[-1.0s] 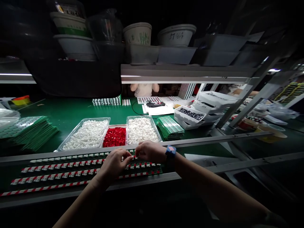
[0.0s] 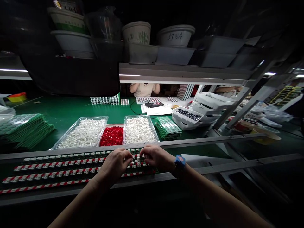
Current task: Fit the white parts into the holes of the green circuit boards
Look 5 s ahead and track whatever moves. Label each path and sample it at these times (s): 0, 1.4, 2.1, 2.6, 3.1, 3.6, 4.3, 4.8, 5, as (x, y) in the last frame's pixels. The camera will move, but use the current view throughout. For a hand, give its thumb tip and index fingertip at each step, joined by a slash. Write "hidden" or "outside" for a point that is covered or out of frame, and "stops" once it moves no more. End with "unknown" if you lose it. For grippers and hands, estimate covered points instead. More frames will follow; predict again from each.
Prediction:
left hand: (131, 158)/(133, 160) (141, 151)/(142, 152) (148, 149)/(148, 150) (148, 150)/(149, 152) (148, 150)/(149, 153) (145, 161)/(147, 164) (139, 158)/(140, 158) (129, 163)/(129, 160) (130, 163)/(130, 161)
right hand: (147, 160)/(140, 158) (144, 151)/(140, 146) (158, 153)/(156, 150) (165, 152)/(162, 154) (164, 157)/(160, 156) (157, 153)/(154, 153) (154, 152)/(152, 153) (154, 150)/(153, 152) (144, 157)/(142, 157)

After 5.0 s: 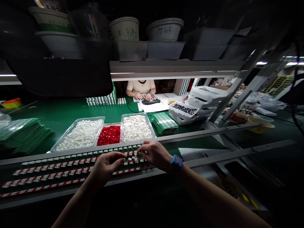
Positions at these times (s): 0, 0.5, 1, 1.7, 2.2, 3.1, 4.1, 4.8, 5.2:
left hand: (125, 160)/(126, 158) (122, 159)/(122, 158) (125, 159)/(127, 160) (131, 155)/(132, 157) (131, 157)/(133, 159) (127, 165)/(130, 164) (130, 158)/(132, 160) (133, 154)/(135, 153) (134, 154)/(136, 156)
right hand: (140, 153)/(138, 154) (129, 159)/(129, 161) (137, 154)/(135, 155) (141, 153)/(139, 154) (143, 157)/(142, 158) (142, 158)/(142, 159) (141, 152)/(139, 153) (145, 155)/(142, 155) (146, 156)/(146, 155)

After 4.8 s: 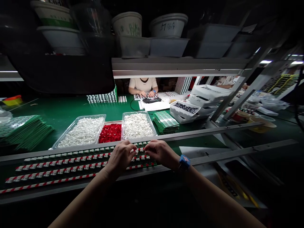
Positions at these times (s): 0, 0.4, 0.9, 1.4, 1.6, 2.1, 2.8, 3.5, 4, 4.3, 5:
left hand: (135, 151)/(137, 151) (136, 152)/(137, 154) (135, 154)/(135, 155) (134, 154)/(136, 152) (136, 153)/(135, 153) (135, 151)/(135, 152) (137, 154)/(139, 156) (140, 161)/(139, 162) (154, 200)/(157, 197) (153, 197)/(156, 200) (148, 198)/(147, 192)
right hand: (146, 152)/(144, 153) (148, 153)/(147, 153) (149, 154)/(148, 155) (148, 131)/(148, 132) (144, 133)/(147, 131) (140, 132)/(141, 130) (141, 128)/(141, 128) (163, 200)/(163, 200) (169, 203)/(169, 199) (171, 200)/(167, 198) (160, 159)/(159, 160)

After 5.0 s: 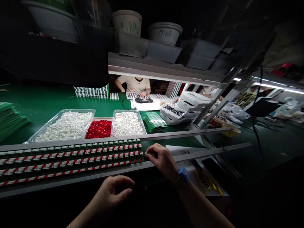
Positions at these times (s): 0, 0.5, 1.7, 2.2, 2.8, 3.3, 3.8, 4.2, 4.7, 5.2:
left hand: (134, 191)/(134, 186) (131, 184)/(132, 178) (130, 184)/(130, 183) (133, 163)/(132, 163) (134, 158)/(135, 162) (128, 180)/(129, 183) (120, 198)/(124, 199) (123, 193)/(126, 191) (129, 186)/(129, 184) (131, 160)/(133, 161)
right hand: (148, 156)/(147, 156) (144, 152)/(143, 151) (143, 150)/(141, 151) (150, 193)/(150, 188) (150, 186)/(146, 186) (151, 179)/(146, 177) (148, 159)/(146, 160) (144, 158)/(145, 161) (133, 162)/(134, 165) (139, 160)/(138, 159)

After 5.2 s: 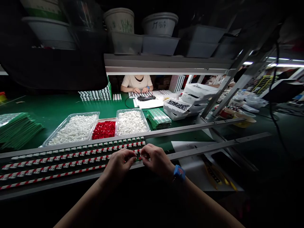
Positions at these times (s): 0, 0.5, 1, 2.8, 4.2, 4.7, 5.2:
green circuit board with red and white parts: (114, 152) (114, 152) (114, 152) (131, 153) (83, 156) (83, 161) (81, 162)
left hand: (135, 158)/(137, 158) (137, 156)/(139, 159) (133, 159)/(134, 160) (108, 171)/(112, 168) unknown
right hand: (143, 157)/(142, 156) (147, 156)/(146, 156) (144, 156)/(143, 157) (149, 147)/(153, 149) (107, 149)/(117, 149) (107, 153)/(113, 154) (106, 155)/(114, 155)

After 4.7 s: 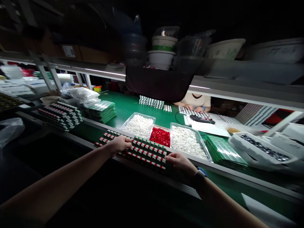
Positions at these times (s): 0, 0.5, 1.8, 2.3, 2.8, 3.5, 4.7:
green circuit board with red and white parts: (148, 154) (147, 154) (171, 164) (142, 145) (115, 138) (115, 139) (116, 141)
green circuit board with red and white parts: (107, 140) (107, 140) (107, 140) (107, 140) (110, 141) (113, 142) (112, 144)
right hand: (163, 158)/(168, 161) (162, 159)/(168, 163) (186, 167)/(191, 172) (159, 149)/(165, 154) (130, 141)/(133, 145) (129, 142)/(132, 147) (130, 146)/(132, 144)

